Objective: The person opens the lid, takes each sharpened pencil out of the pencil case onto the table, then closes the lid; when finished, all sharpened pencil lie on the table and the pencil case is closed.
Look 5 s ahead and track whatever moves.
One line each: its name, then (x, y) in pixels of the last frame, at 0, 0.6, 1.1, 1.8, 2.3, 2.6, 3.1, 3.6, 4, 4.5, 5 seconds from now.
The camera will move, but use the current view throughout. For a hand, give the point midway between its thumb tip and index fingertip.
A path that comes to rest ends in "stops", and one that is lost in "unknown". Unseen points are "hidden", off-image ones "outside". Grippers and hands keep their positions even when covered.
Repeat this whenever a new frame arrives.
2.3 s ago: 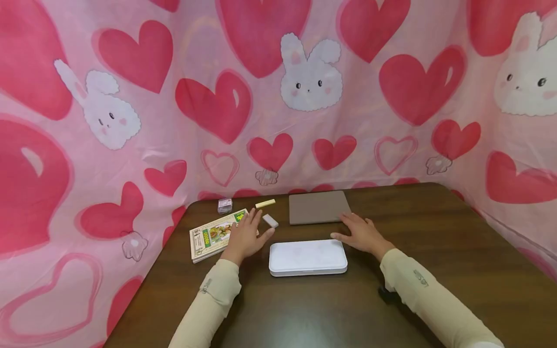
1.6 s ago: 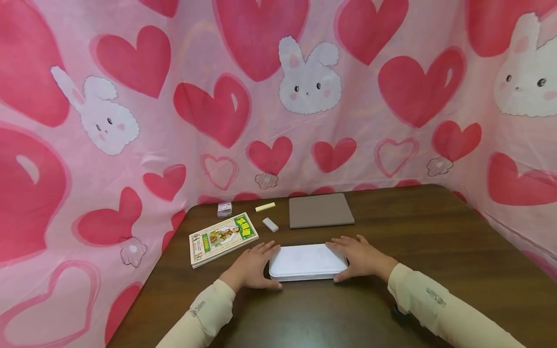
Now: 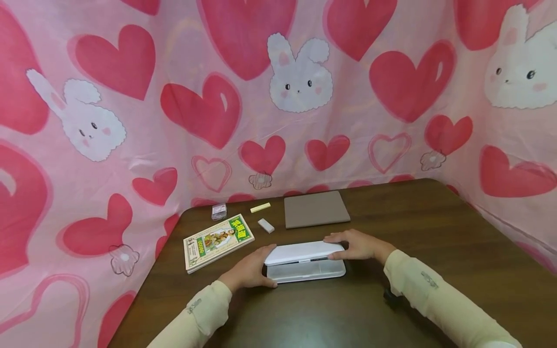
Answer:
white pencil case: (305, 263) (305, 261) (305, 257) (305, 253) stops
right hand: (328, 251) (327, 242) (325, 229) (319, 217) (318, 215) (320, 216) (338, 222) (337, 245) (333, 254) stops

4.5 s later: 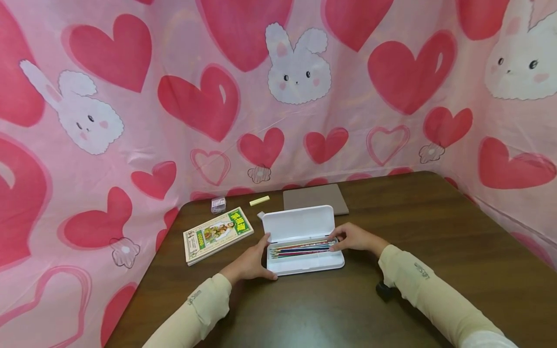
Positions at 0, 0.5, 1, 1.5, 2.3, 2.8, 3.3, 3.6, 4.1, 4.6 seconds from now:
dark blue pencil: hidden hidden (304, 242) (318, 238) (359, 231) (363, 233) (364, 234) (383, 233) stops
right hand: (331, 248) (330, 249) (332, 245) (349, 238) (388, 230) (392, 231) (390, 234) (385, 231) (359, 235) (338, 242)

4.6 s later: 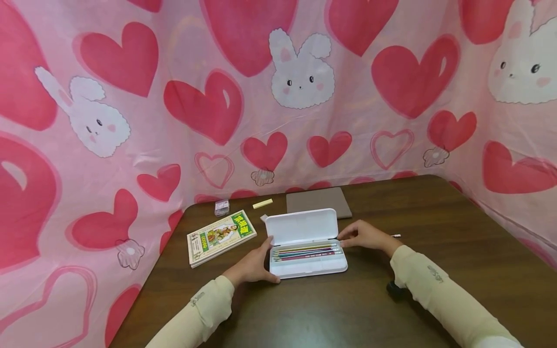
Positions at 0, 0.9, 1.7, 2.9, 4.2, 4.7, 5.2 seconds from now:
dark navy pencil: hidden hidden (305, 247) (326, 243) (373, 242) stops
right hand: (341, 245) (336, 253) (336, 252) (357, 242) (409, 243) stops

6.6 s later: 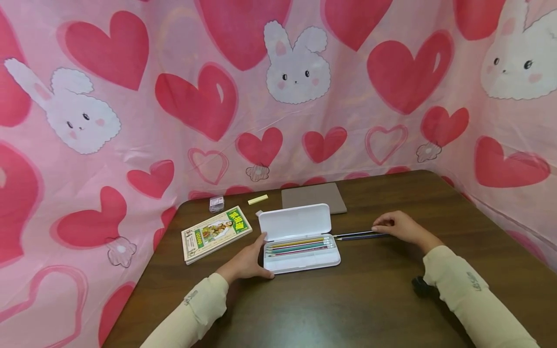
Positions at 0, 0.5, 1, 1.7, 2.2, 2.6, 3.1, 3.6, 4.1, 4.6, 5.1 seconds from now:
teal green pencil: hidden hidden hidden hidden (304, 245) (303, 246) (310, 238) (338, 227) (359, 224) (369, 231) (368, 234)
right hand: (376, 230) (347, 237) (331, 247) (329, 248) (329, 248) (329, 247) (338, 236) (372, 229) (397, 229) (406, 234) (404, 237)

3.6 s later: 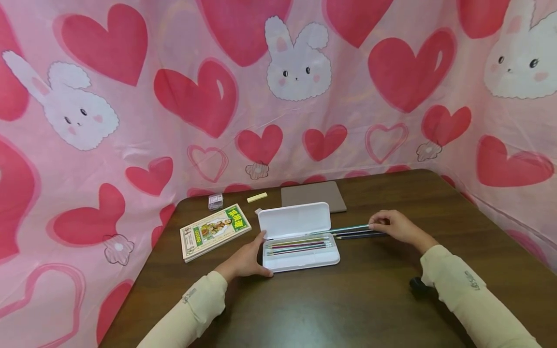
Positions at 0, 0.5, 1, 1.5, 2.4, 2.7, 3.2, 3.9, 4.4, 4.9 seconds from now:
teal green pencil: (341, 229) (363, 227) (372, 235) (371, 237) (370, 239) (364, 245) stops
right hand: (372, 228) (397, 229) (406, 234) (404, 237) (402, 241) (399, 236) (373, 233) (340, 238) (329, 247) (328, 246)

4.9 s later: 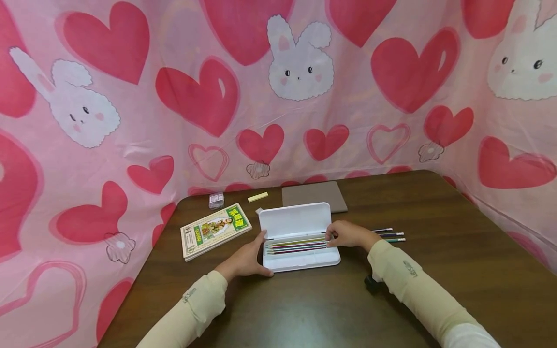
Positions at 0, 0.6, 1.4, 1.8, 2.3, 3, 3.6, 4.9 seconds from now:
pink patterned pencil: hidden (301, 245) (309, 241) (329, 237) (340, 240) (361, 243) (372, 245) (375, 252)
right hand: (329, 247) (329, 247) (341, 241) (359, 240) (369, 242) (392, 244) (407, 245) (400, 244)

